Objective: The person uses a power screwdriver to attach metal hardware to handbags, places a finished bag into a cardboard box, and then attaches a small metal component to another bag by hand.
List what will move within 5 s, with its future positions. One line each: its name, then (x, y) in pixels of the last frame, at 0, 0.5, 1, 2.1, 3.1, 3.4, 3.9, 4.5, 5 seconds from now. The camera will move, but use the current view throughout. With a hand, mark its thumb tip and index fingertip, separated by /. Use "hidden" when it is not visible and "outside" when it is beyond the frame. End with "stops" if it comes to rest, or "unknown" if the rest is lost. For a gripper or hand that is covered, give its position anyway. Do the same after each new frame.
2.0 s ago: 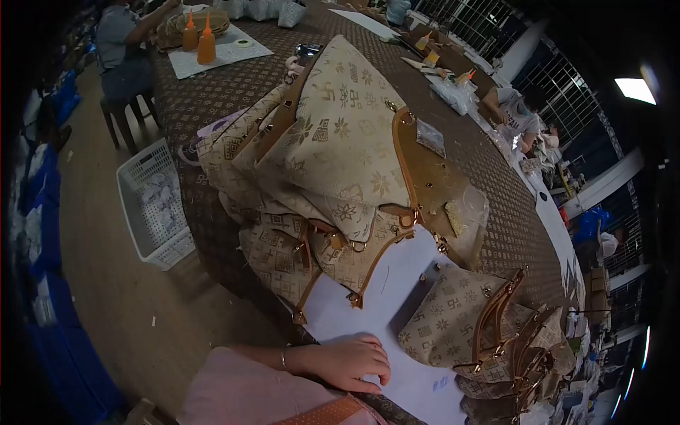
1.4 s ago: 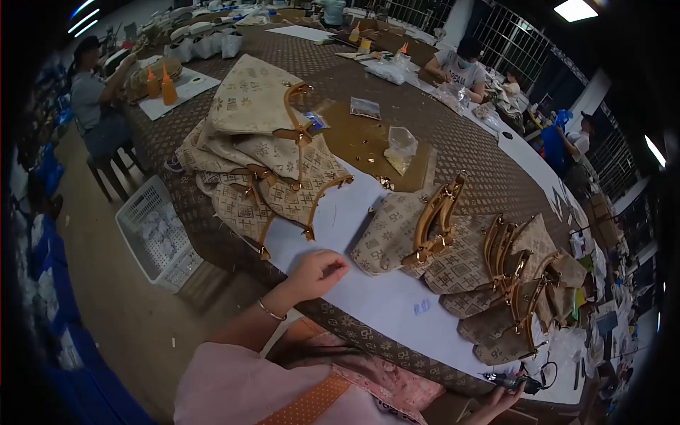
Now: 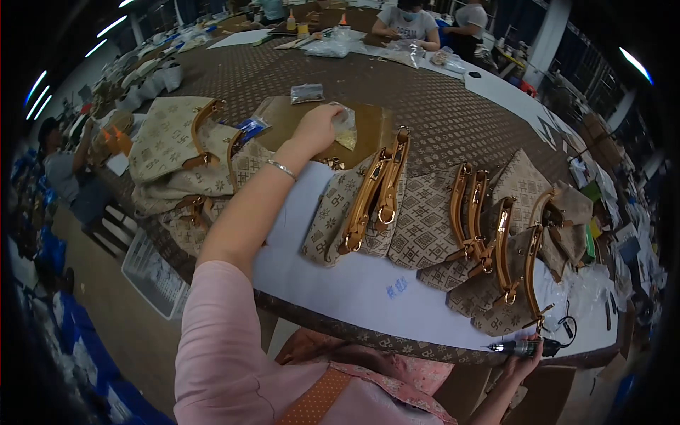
corded power screwdriver: (525, 347) (527, 349) (522, 351) (532, 347) (527, 349) (523, 350) (577, 372) (591, 370) (592, 367)
left hand: (330, 119)/(341, 109) (339, 129)/(338, 128) (343, 131)/(342, 132) (337, 130)/(332, 128) (320, 164)/(320, 162) (295, 238)/(296, 238) (286, 252)/(288, 248) (285, 250)/(283, 248) (284, 253)/(281, 250)
right hand: (541, 342)/(537, 335) (541, 343)/(539, 333) (542, 343)/(540, 333) (542, 343)/(540, 335) (540, 345)/(539, 336) (539, 348)/(538, 338) (592, 370)/(600, 347) (607, 371)/(617, 343) (589, 376)/(604, 345)

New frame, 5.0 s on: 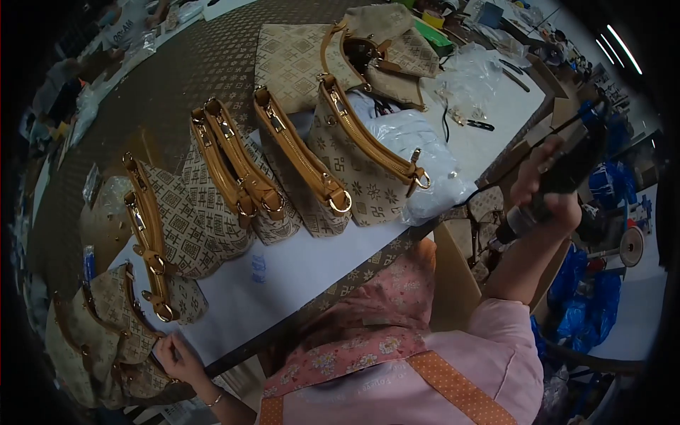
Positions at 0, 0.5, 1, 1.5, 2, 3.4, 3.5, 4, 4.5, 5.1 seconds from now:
corded power screwdriver: (552, 191) (552, 235) (581, 266) (606, 270) (568, 277) (488, 256) (487, 256) (483, 256) (494, 264) (511, 261)
white plastic-wrapped packet: (419, 159) (419, 159) (420, 145) (406, 128) (399, 144) stops
left hand: (175, 337)/(173, 335) (406, 321)/(408, 317) (445, 209)/(444, 208) (416, 176)/(416, 176) (432, 258)/(432, 259) (360, 270)/(373, 279) (359, 270)/(373, 281) (362, 272)/(373, 281) (369, 272)/(377, 281) (357, 257)/(345, 239)
right hand: (557, 210)/(548, 149) (554, 240)/(552, 205) (591, 265)/(590, 238) (622, 273)/(629, 257) (588, 285)/(593, 252) (522, 261)/(528, 221) (520, 261)/(525, 220) (517, 261)/(524, 218) (518, 286)/(533, 234) (544, 272)/(546, 239)

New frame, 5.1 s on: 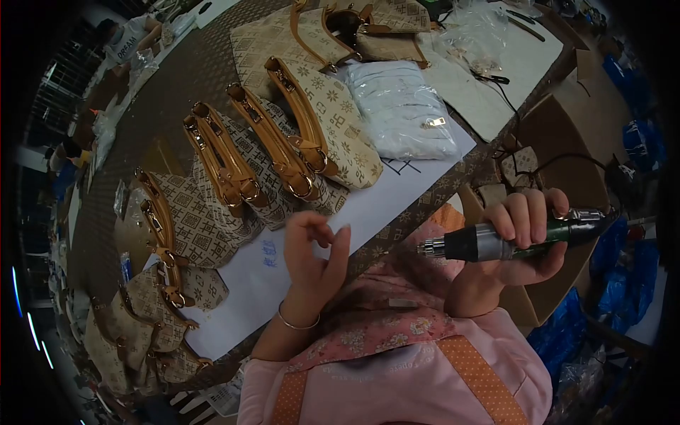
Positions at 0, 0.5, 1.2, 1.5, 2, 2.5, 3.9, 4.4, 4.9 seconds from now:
corded power screwdriver: (518, 237) (531, 246) (477, 199) (463, 193) (453, 199) (448, 201) (432, 295) (460, 281) (401, 267)
left hand: (346, 235)/(331, 218) (292, 164)/(272, 126) (299, 135)/(311, 127) (300, 137)/(310, 130) (302, 138)/(309, 132) (301, 138)/(309, 134) (203, 327)/(201, 329) (207, 323)/(206, 327) (294, 296)/(291, 291)
right hand: (561, 252)/(564, 206) (584, 281)/(595, 225) (514, 258)/(552, 192) (501, 252)/(541, 182) (480, 258)/(516, 200) (475, 261)/(510, 200) (462, 350)/(526, 296) (497, 327)/(530, 273) (448, 282)/(465, 222)

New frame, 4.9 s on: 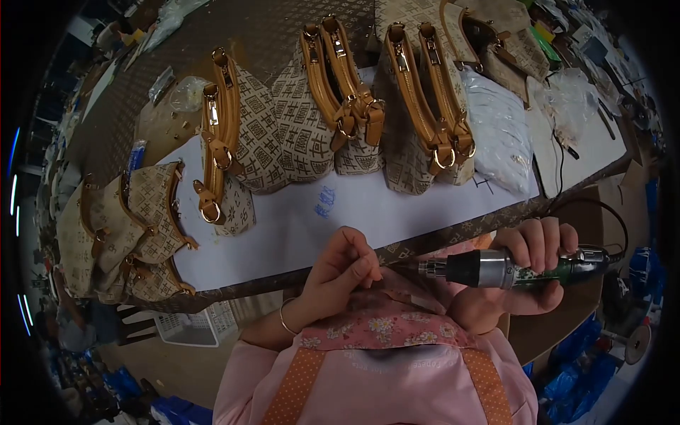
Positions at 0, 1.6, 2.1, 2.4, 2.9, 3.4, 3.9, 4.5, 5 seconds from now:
corded power screwdriver: (515, 269) hidden (510, 264) (532, 273) (562, 282) (550, 257) (549, 254) (549, 258) (547, 262)
beige patterned handbag with tan trim: (409, 117) (409, 117) (409, 117) (409, 117) (413, 93) (412, 88) stops
left hand: (368, 260)/(364, 253) (374, 257)/(373, 251) (380, 260)/(379, 252) (401, 239)/(412, 215) (436, 128)/(456, 115) (435, 126)/(451, 125) (434, 130)/(446, 127) stops

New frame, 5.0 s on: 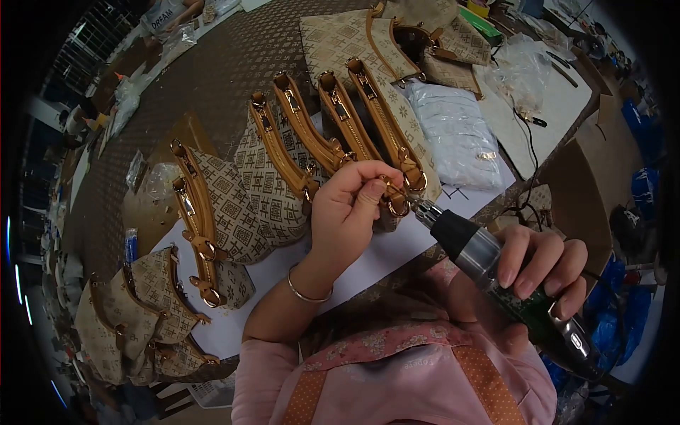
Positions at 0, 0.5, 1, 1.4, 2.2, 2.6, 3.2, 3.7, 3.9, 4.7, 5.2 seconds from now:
corded power screwdriver: (507, 285) (491, 305) (479, 316) (492, 314) (512, 287) (502, 277) (495, 296) (472, 307) (465, 303) (470, 306) (494, 309)
beige patterned handbag with tan trim: (354, 132) (354, 133) (356, 134) (357, 131) (366, 159) stops
left hand: (378, 179)/(390, 173) (383, 179)/(397, 172) (383, 181)/(396, 175) (385, 180)/(399, 175) (298, 380)/(298, 370) (216, 322)/(213, 321) (241, 335)/(247, 333) (345, 300)/(347, 296) (347, 301)/(346, 292) (357, 305)/(360, 298) (318, 191)/(304, 163)
right hand: (512, 340)/(559, 313) (478, 346)/(516, 350) (458, 352)/(489, 355) (474, 348)/(515, 356) (523, 325)/(557, 311) (516, 303)/(545, 270) (515, 323)/(544, 282) (499, 329)/(523, 281) (494, 328)/(515, 280) (490, 336)/(514, 287) (516, 338)/(543, 291)

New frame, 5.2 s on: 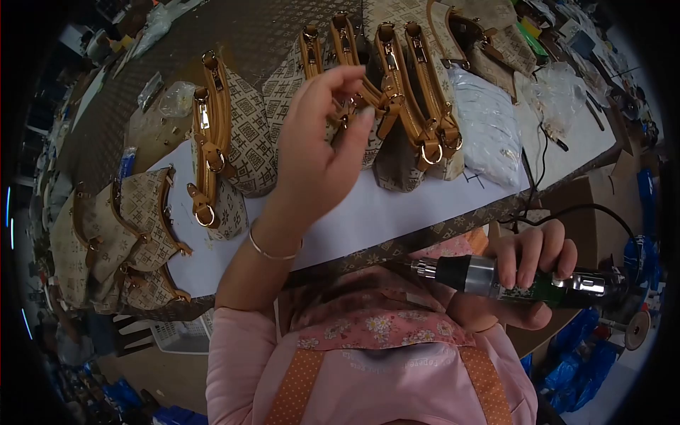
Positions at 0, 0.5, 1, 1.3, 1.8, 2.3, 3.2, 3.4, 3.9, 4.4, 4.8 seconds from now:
corded power screwdriver: (515, 282) (548, 236) (524, 157) (523, 154) (521, 157) (526, 166) (545, 260) (539, 256) (530, 266) (487, 280) (485, 275)
beige geometric-print handbag with tan trim: (353, 62) (356, 64) (354, 62) (356, 62) (356, 63) (358, 61) (364, 77) stops
left hand: (366, 116)/(362, 83) (380, 81)/(391, 79) (380, 83)/(391, 80) (381, 84)/(391, 81) (381, 86)/(389, 83) (378, 88)/(388, 86) (154, 247)/(146, 235) (192, 252)/(189, 249) (196, 243)/(194, 244) (330, 267)/(337, 260) (338, 255)/(344, 259)
right hand: (535, 313)/(562, 275) (572, 306)/(612, 274) (545, 207)/(595, 167) (545, 204)/(589, 165) (537, 206)/(578, 172) (543, 227)/(590, 187) (570, 309)/(597, 289) (564, 299)/(588, 280) (558, 306)/(585, 279) (522, 312)/(550, 262) (521, 307)/(547, 260)

